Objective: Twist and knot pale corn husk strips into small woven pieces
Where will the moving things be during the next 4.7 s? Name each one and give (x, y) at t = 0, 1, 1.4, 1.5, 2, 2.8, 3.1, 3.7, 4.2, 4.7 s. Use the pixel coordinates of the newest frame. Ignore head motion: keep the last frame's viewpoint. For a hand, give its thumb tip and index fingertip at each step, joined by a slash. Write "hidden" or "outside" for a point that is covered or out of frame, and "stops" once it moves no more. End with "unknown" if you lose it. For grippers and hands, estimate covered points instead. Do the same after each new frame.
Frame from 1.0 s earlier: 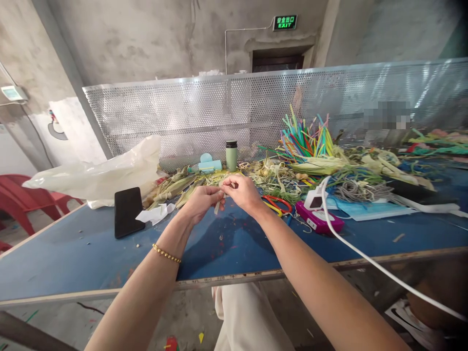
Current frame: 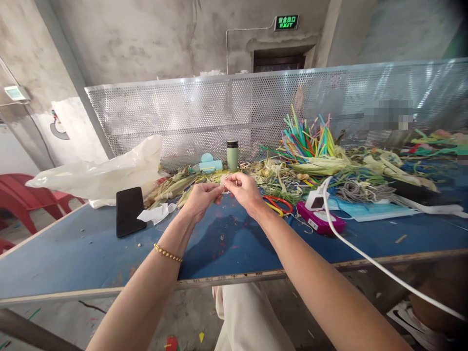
pale corn husk strip: (222, 188) (222, 188) (221, 191) (222, 190) (221, 189) (219, 188) (218, 187) (220, 185) (223, 196) (225, 198)
left hand: (230, 187)/(223, 197) (227, 190)/(222, 197) (229, 184)/(223, 199) (230, 186)/(223, 199) (230, 190)/(223, 200) (221, 187)/(216, 189) (220, 184)/(216, 188) (225, 184)/(224, 192) (229, 193)/(227, 197) (231, 196)/(228, 202)

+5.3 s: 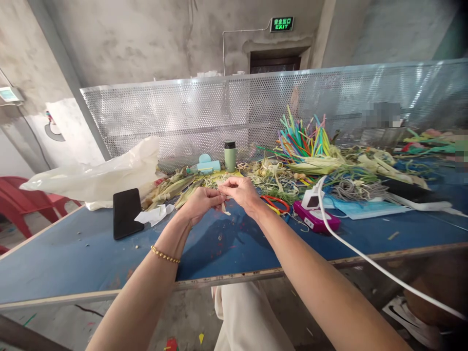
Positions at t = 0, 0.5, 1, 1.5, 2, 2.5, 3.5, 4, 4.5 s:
pale corn husk strip: (222, 198) (218, 192) (218, 191) (218, 191) (219, 191) (220, 196) (222, 197) (211, 189) (217, 187)
left hand: (230, 197)/(226, 206) (226, 191)/(221, 198) (226, 192)/(222, 199) (225, 195)/(223, 199) (224, 195)/(221, 200) (227, 193)/(228, 198) (230, 194)/(229, 196) (217, 183)/(217, 184) (225, 185)/(221, 189)
right hand: (218, 186)/(221, 192) (223, 188)/(221, 192) (222, 188)/(219, 189) (223, 188)/(219, 190) (223, 189)/(220, 193) (225, 193)/(223, 196) (224, 186)/(226, 187) (229, 176)/(232, 187) (219, 193)/(221, 203)

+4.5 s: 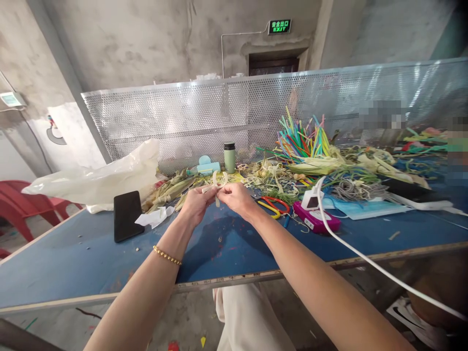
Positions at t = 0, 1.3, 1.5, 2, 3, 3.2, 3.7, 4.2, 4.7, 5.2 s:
pale corn husk strip: (216, 188) (214, 192) (216, 192) (217, 195) (219, 199) (221, 197) (219, 195) (218, 191) (222, 198) (223, 202)
left hand: (224, 187)/(221, 190) (220, 188)/(217, 191) (222, 188)/(220, 192) (227, 191)/(225, 194) (230, 192)/(229, 197) (228, 195)/(228, 197) (226, 193)/(225, 195) (227, 196)/(223, 201) (228, 195)/(226, 196) (230, 201)/(226, 203)
right hand: (219, 195)/(221, 205) (224, 189)/(223, 192) (221, 190)/(221, 191) (220, 186)/(222, 192) (224, 183)/(228, 190) (225, 182)/(229, 189) (224, 182)/(226, 189) (221, 189)/(220, 191) stops

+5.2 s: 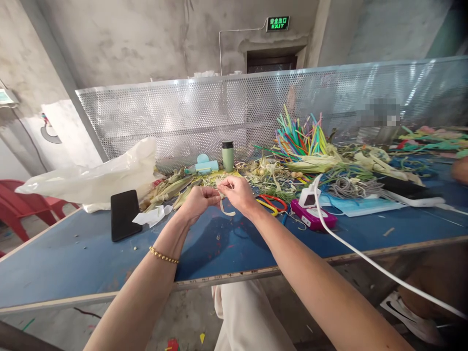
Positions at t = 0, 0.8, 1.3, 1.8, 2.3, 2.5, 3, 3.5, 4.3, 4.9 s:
pale corn husk strip: (221, 201) (222, 203) (215, 192) (217, 192) (209, 186) (210, 186) (215, 184) (210, 182) (210, 182) (216, 183)
left hand: (228, 199)/(224, 202) (230, 198)/(226, 202) (222, 187)/(218, 195) (224, 190)/(220, 195) (216, 183)/(213, 188) (215, 183)/(212, 186) (220, 187)/(218, 187) (216, 184)/(212, 183) (216, 184)/(212, 182) (223, 187)/(218, 187)

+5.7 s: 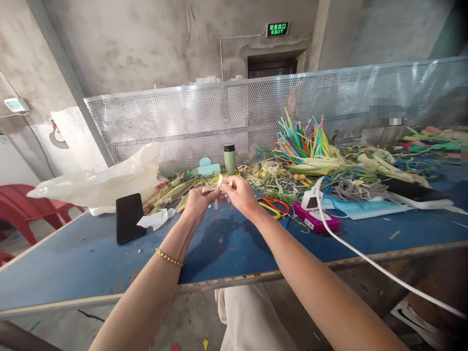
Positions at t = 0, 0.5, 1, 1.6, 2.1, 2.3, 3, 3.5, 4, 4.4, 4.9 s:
pale corn husk strip: (219, 187) (219, 194) (221, 192) (219, 190) (227, 201) (226, 202) (226, 205) (220, 192) stops
left hand: (226, 191)/(224, 192) (225, 188)/(222, 190) (226, 191)/(223, 193) (226, 196)/(223, 198) (230, 196)/(226, 199) (230, 198)/(225, 202) (231, 202)/(225, 204) (224, 194)/(223, 193) stops

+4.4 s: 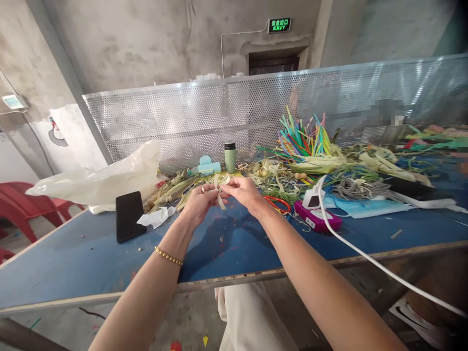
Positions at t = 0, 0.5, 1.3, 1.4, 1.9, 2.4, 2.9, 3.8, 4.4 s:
left hand: (225, 191)/(222, 190) (227, 192)/(222, 194) (224, 190)/(222, 191) (225, 192)/(224, 191) (228, 191)/(229, 192) (228, 192)/(227, 193) (227, 190)/(228, 193) (230, 189)/(230, 195) (232, 196)/(233, 193)

